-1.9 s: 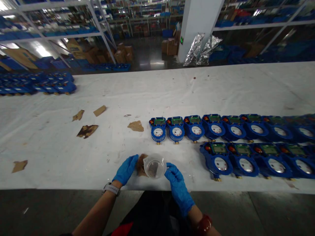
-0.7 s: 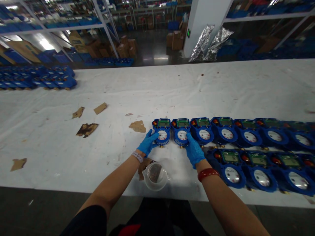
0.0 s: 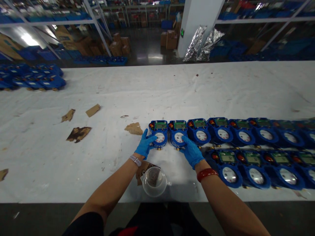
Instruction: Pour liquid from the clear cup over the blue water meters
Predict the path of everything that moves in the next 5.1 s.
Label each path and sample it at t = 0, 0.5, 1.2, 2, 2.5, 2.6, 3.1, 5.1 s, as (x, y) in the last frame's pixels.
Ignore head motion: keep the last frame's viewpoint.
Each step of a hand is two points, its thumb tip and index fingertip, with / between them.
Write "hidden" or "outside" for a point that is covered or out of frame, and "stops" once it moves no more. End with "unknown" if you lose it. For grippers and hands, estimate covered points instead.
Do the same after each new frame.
torn brown cardboard piece: (134, 128) (134, 128) (134, 128) (134, 128) (134, 128) (133, 129) (135, 135) hidden
left hand: (157, 136)/(147, 129) (151, 137)/(145, 129) (150, 136)/(145, 130) (145, 136)/(142, 131) (131, 132)/(126, 128) (131, 131)/(126, 126) (127, 135)/(126, 137) (161, 123)/(160, 121)

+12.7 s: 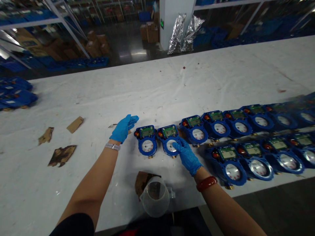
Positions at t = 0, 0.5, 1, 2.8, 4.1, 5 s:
left hand: (130, 115)/(136, 118) (112, 144)/(118, 142) (112, 173)/(117, 169) (123, 183)/(120, 173) stops
right hand: (173, 143)/(174, 136) (174, 144)/(174, 138) (180, 152)/(178, 145) unknown

